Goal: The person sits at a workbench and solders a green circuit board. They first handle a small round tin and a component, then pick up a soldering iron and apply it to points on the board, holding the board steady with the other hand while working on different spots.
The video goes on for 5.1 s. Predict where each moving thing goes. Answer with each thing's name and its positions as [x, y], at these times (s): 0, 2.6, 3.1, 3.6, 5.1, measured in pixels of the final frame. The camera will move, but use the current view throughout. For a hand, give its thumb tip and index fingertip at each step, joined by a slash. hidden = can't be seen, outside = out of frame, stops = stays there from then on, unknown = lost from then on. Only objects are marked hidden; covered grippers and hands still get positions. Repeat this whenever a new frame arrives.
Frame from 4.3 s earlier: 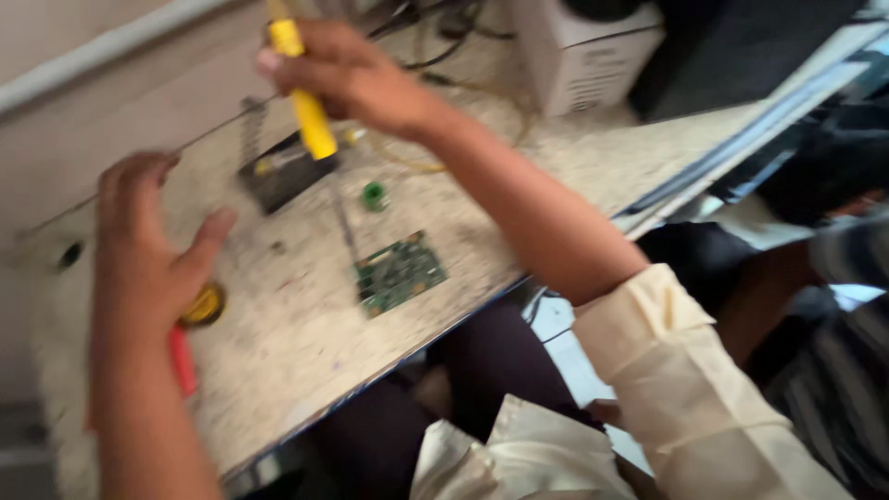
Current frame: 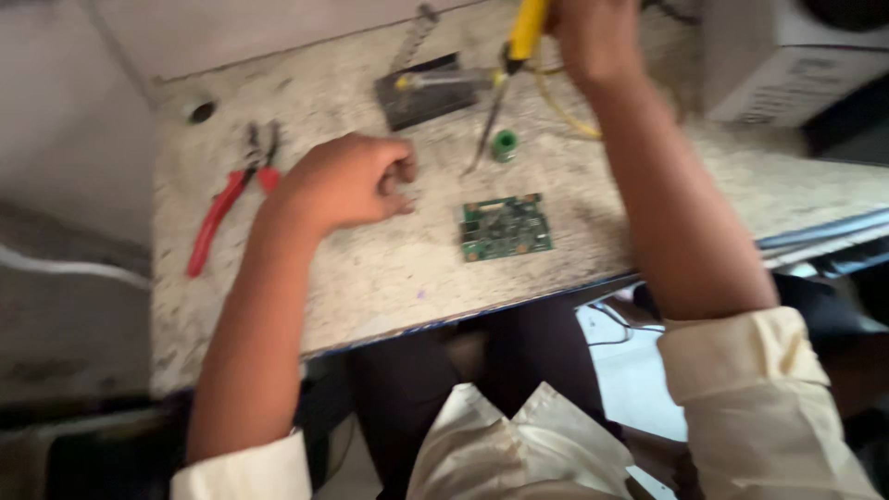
left hand: [407, 214]/[401, 181] [389, 178]/[384, 157] [435, 213]/[418, 169] [403, 163]/[390, 142] [317, 226]/[332, 179]

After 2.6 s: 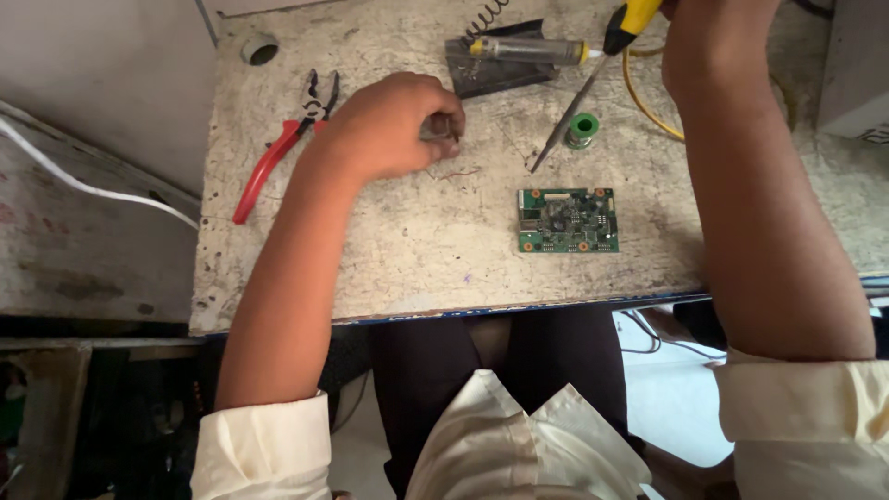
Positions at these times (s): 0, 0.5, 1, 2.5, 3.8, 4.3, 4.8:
yellow soldering iron: hidden hidden hidden [555, 46] [481, 81] [482, 79] [474, 85]
small round yellow-lidded solder paste tin: hidden hidden hidden [382, 162] [365, 182] stops
left hand: [452, 155]/[450, 132] [496, 201]/[485, 150] [471, 142]/[459, 117] [369, 196]/[391, 148] [378, 110]/[360, 104] [363, 106]/[363, 99] [366, 101]/[362, 94]

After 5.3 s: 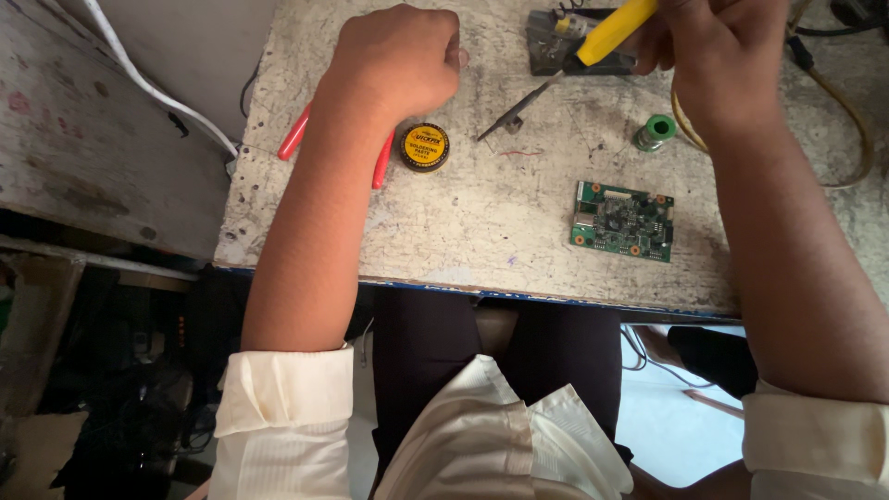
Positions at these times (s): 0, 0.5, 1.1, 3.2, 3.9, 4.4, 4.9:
yellow soldering iron: [574, 64] [571, 68] [573, 67] [888, 12] outside outside [794, 30]
green circuit board: [622, 221] [622, 221] [622, 221] [603, 187] [583, 188] [553, 196] [553, 203]
left hand: [452, 56]/[438, 55] [454, 56]/[440, 57] [449, 56]/[440, 52] [562, 216]/[585, 194] [556, 168]/[579, 154] [557, 148]/[593, 131] [535, 142]/[609, 98]
right hand: outside/[651, 3] outside outside outside outside outside outside

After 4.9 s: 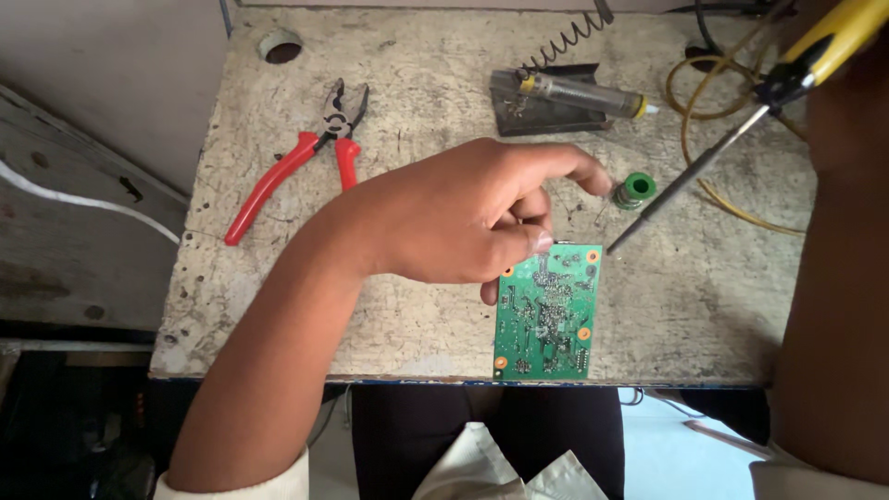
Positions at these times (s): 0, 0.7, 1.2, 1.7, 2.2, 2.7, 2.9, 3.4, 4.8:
yellow soldering iron: [781, 87] [732, 99] [724, 104] [724, 106] [729, 105] [734, 104] [726, 105] stops
right hand: [861, 12]/[803, 52] [843, 27]/[790, 65] [837, 30]/[783, 69] [833, 31]/[779, 70] [838, 30]/[782, 72] [836, 29]/[781, 72] [832, 32]/[778, 74] [836, 30]/[779, 74] [845, 27]/[785, 75]

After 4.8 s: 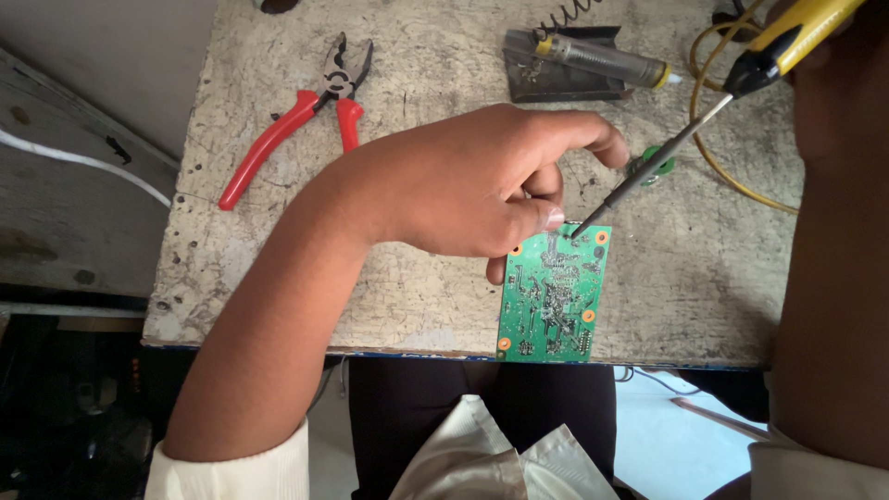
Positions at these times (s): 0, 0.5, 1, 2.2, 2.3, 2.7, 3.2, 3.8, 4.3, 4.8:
yellow soldering iron: [749, 75] [740, 75] [713, 81] hidden hidden hidden hidden hidden hidden hidden
left hand: [524, 218]/[615, 155] [532, 215]/[616, 148] [538, 223]/[613, 131] [544, 206]/[601, 118] [542, 206]/[596, 121] [546, 203]/[604, 119] [545, 208]/[603, 125] [544, 209]/[604, 131] [542, 206]/[607, 130] [541, 209]/[608, 138]

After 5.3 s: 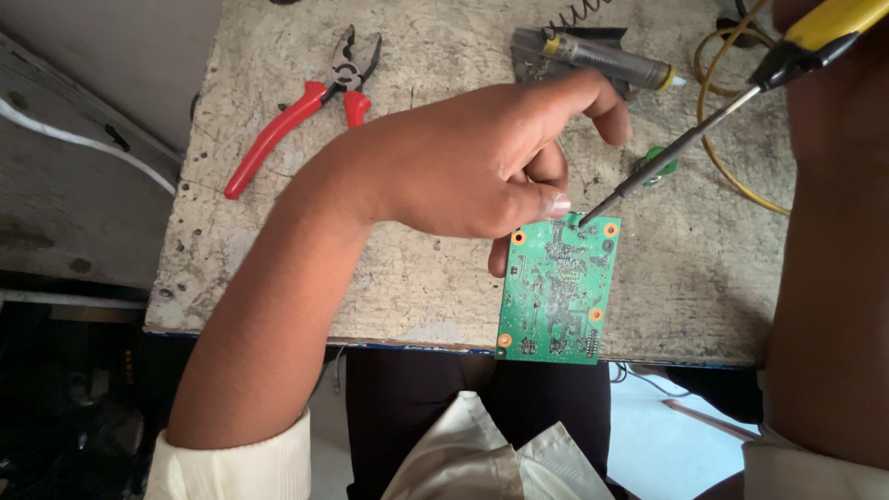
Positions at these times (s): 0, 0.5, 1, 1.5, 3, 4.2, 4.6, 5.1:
green circuit board: [558, 289] [557, 289] [555, 294] [557, 292] [555, 294] [570, 277] [573, 273] [563, 282]
left hand: [546, 203]/[612, 137] [545, 205]/[611, 139] [551, 211]/[614, 141] [552, 209]/[616, 141] [539, 209]/[621, 137] [558, 192]/[610, 116] [558, 186]/[605, 107] [568, 197]/[609, 117]

